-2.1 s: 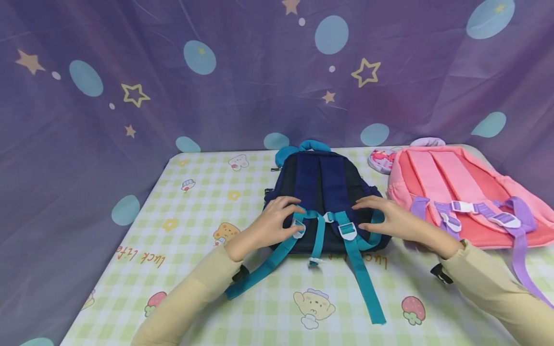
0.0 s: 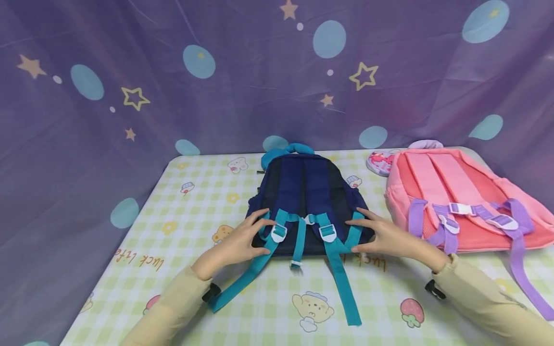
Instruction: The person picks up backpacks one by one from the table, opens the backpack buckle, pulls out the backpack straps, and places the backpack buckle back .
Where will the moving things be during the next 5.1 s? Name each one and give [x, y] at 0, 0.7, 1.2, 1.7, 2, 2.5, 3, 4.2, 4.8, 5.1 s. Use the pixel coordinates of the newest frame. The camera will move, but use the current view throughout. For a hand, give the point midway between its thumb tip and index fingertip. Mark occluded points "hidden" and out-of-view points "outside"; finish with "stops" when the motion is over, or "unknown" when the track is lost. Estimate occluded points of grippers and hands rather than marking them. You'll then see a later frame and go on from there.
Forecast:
navy backpack with teal straps: [306, 201] [282, 201] [265, 202] [249, 202] [240, 201] [228, 202] [217, 202] [210, 202] stops
left hand: [268, 238] [242, 239] [223, 240] [204, 239] [195, 239] [180, 240] [168, 240] [168, 230] [224, 218] [255, 214]
right hand: [342, 237] [316, 235] [298, 234] [279, 234] [269, 233] [255, 234] [242, 232] [251, 223] [297, 215] [323, 208]

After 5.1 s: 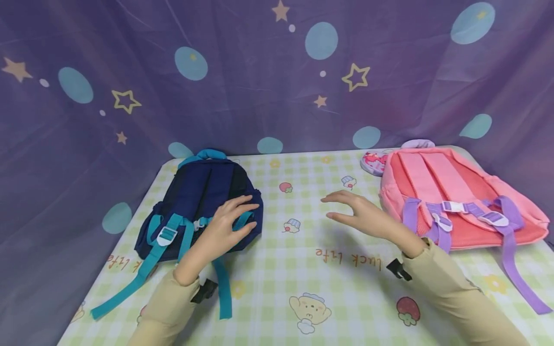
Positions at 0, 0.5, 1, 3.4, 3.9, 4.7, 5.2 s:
pink backpack with purple straps: [451, 196] [451, 196] [451, 196] [449, 197] [434, 198] [411, 200] [390, 202]
left hand: [250, 216] [302, 209] [348, 211] [408, 243] [395, 242] [371, 244] [349, 244]
right hand: [319, 209] [378, 198] [431, 189] unknown

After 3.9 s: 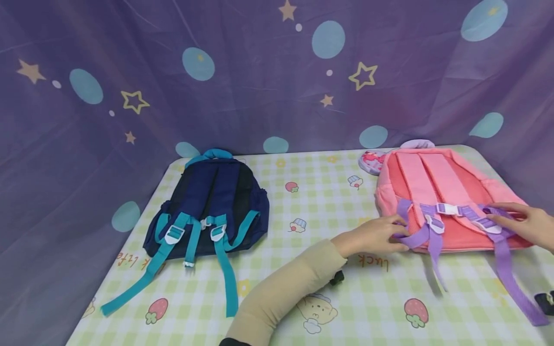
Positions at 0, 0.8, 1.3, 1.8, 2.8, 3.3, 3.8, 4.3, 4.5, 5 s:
pink backpack with purple straps: [442, 198] [419, 200] [397, 202] [375, 202] [338, 203] stops
left hand: [403, 242] [378, 245] [355, 244] [332, 244] [294, 241] [286, 240] [289, 231] [313, 220] [318, 218] [320, 214]
right hand: [477, 210] [457, 213] [434, 215] [411, 218] [368, 217] [362, 218] [365, 210] [343, 213] [338, 213] [332, 214]

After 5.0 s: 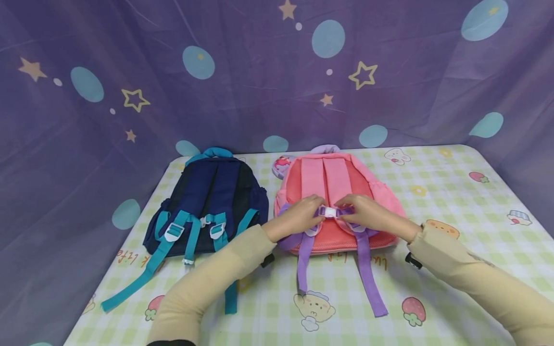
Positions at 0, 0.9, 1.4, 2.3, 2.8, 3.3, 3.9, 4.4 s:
left hand: [319, 212] [320, 212] [320, 208] [318, 208] [315, 208] [310, 204] [306, 201] [304, 198]

